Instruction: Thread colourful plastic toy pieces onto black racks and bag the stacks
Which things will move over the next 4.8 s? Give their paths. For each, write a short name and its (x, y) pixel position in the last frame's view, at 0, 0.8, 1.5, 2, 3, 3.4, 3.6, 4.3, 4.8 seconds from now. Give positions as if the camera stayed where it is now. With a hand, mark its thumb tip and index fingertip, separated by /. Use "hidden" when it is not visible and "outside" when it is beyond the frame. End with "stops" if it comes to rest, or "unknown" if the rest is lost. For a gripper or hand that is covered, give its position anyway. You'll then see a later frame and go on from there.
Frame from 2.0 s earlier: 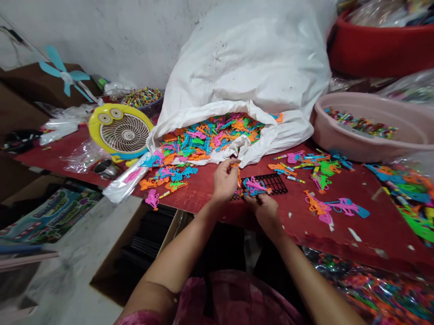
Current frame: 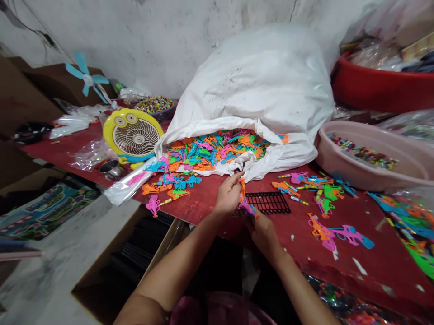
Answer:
black plastic grid rack: (262, 203) (262, 203) (264, 201) (262, 205) (248, 210) (248, 210) (248, 209) (254, 206) (252, 203)
blue and pink plastic toy bundle: (246, 206) (243, 201) (241, 202) (236, 198) (228, 192) (229, 192) (228, 192) stops
left hand: (239, 186)/(244, 172) (242, 185)/(245, 172) (252, 204)/(252, 196) (245, 205)/(247, 204) (230, 212)/(225, 211) (229, 210)/(224, 218) (228, 210)/(224, 218) (231, 208)/(227, 209) (229, 204)/(227, 208)
right hand: (246, 216)/(241, 214) (246, 212)/(242, 213) (243, 212)/(243, 218) (238, 211)/(235, 210) (253, 204)/(250, 203) (253, 206)/(249, 204) (252, 207)/(249, 204) (233, 187)/(231, 183) (233, 185)/(233, 186)

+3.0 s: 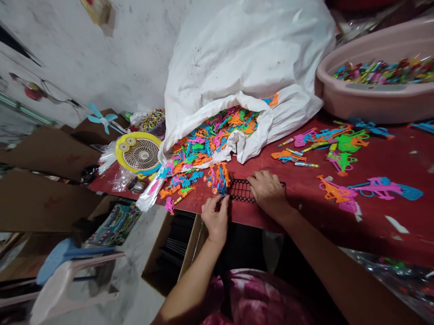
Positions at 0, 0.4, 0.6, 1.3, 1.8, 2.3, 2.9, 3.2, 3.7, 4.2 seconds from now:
black plastic grid rack: (247, 190) (246, 191) (246, 190) (247, 185) (246, 183) (246, 181) (242, 179) (244, 179) (241, 176) (238, 175)
left hand: (226, 197)/(224, 197) (226, 195)/(223, 204) (225, 195)/(223, 204) (224, 193)/(222, 195) (223, 190)/(223, 194) (224, 188)/(223, 194) (219, 190)/(220, 197) (224, 183)/(222, 174) (224, 176)/(222, 173) (210, 177)/(214, 174)
right hand: (251, 184)/(250, 183) (251, 185)/(250, 184) (251, 186)/(249, 184) (221, 173)/(220, 170) (222, 170)/(224, 172) (227, 171)/(230, 173) (237, 176)/(232, 171) (234, 187)/(228, 186) (224, 185)/(223, 184) (227, 184)/(228, 185)

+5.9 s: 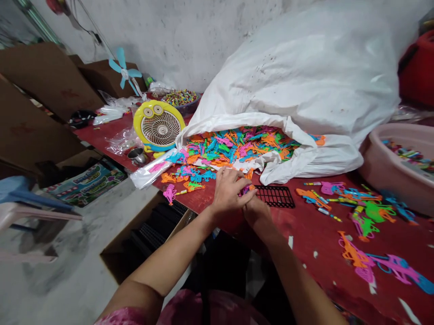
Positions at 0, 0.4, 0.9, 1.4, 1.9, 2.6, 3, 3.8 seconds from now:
black plastic grid rack: (264, 196) (268, 196) (267, 199) (256, 211) (256, 215) (251, 206) (252, 209) (252, 217)
left hand: (256, 190)/(251, 184) (252, 187)/(251, 189) (248, 204)/(224, 183) (241, 194)/(237, 177) (241, 186)/(242, 184) (246, 185)/(246, 185) (237, 194)/(235, 188) (236, 192)/(234, 183)

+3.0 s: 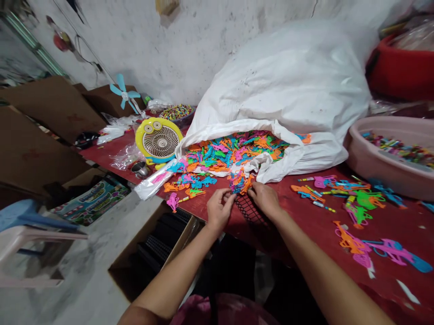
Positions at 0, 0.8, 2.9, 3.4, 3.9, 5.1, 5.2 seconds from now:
green and orange plastic toy bundle: (357, 214) (357, 214) (325, 197) (296, 217) (271, 223) (280, 214) (283, 211)
right hand: (249, 190)/(251, 191) (249, 192)/(249, 191) (335, 205)/(330, 207) (307, 205)/(309, 202) (287, 216)/(280, 206) (270, 223)/(269, 228) (269, 223)/(267, 227)

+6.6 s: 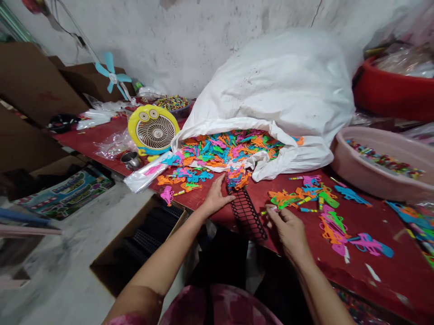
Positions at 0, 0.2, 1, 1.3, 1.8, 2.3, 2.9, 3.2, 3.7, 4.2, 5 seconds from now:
black plastic grid rack: (246, 212) (247, 212) (267, 211) (273, 214) (272, 213) (273, 213) (274, 213) (276, 214) (285, 214) (293, 215) (275, 204)
blue and pink plastic toy bundle: (237, 179) (238, 178) (251, 200) (253, 204) (253, 204) (252, 205) (252, 204) (252, 204) hidden hidden (246, 192)
green and orange plastic toy bundle: (282, 200) (281, 200) (288, 201) (284, 206) (271, 209) (266, 210) (262, 207) (262, 208) hidden hidden (249, 197)
left hand: (235, 197)/(227, 175) (237, 195)/(232, 174) (252, 219)/(244, 219) (251, 222)/(250, 221) (249, 222)/(248, 222) (249, 222)/(247, 222) (248, 225)/(249, 220) (245, 221)/(237, 213) (274, 211)/(274, 211) (273, 215)/(277, 207) (254, 210)/(230, 187)
right hand: (268, 209)/(266, 211) (267, 209)/(264, 210) (274, 211)/(271, 210) (270, 216)/(271, 224) (261, 220)/(270, 233) (260, 220)/(263, 229) (260, 220)/(258, 222) (259, 220)/(258, 223) (258, 220)/(254, 220) (267, 223)/(260, 221) (318, 194)/(310, 189)

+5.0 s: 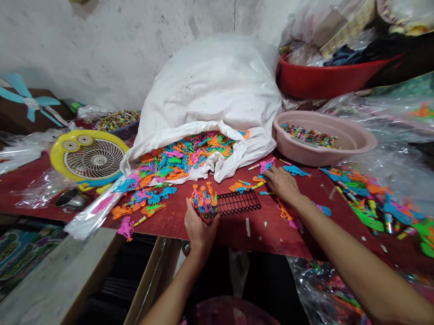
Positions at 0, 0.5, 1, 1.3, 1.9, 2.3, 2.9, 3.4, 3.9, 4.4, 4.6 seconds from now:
black plastic grid rack: (231, 203) (227, 207) (223, 213) (215, 215) (215, 204) (216, 210) (215, 216) stops
blue and pink plastic toy bundle: (205, 199) (200, 196) (199, 191) (204, 187) (215, 182) (219, 183) stops
green and orange plastic toy bundle: (211, 202) (206, 200) (202, 199) (205, 196) (211, 189) (215, 189) stops
blue and orange plastic toy bundle: (266, 177) (264, 182) (254, 176) (244, 188) (238, 193) (237, 198) (227, 197) (232, 197) (231, 194) stops
left hand: (218, 214)/(190, 198) (211, 210)/(184, 195) (203, 209)/(194, 195) (203, 206)/(202, 200) (208, 198)/(209, 194) (210, 199)/(211, 192) stops
right hand: (270, 178)/(264, 175) (268, 179)/(263, 176) (256, 184)/(263, 168) (248, 196)/(250, 180) (243, 204)/(244, 204) (226, 206)/(228, 200) (222, 209)/(224, 206) (224, 207)/(225, 207) (222, 205)/(229, 213) stops

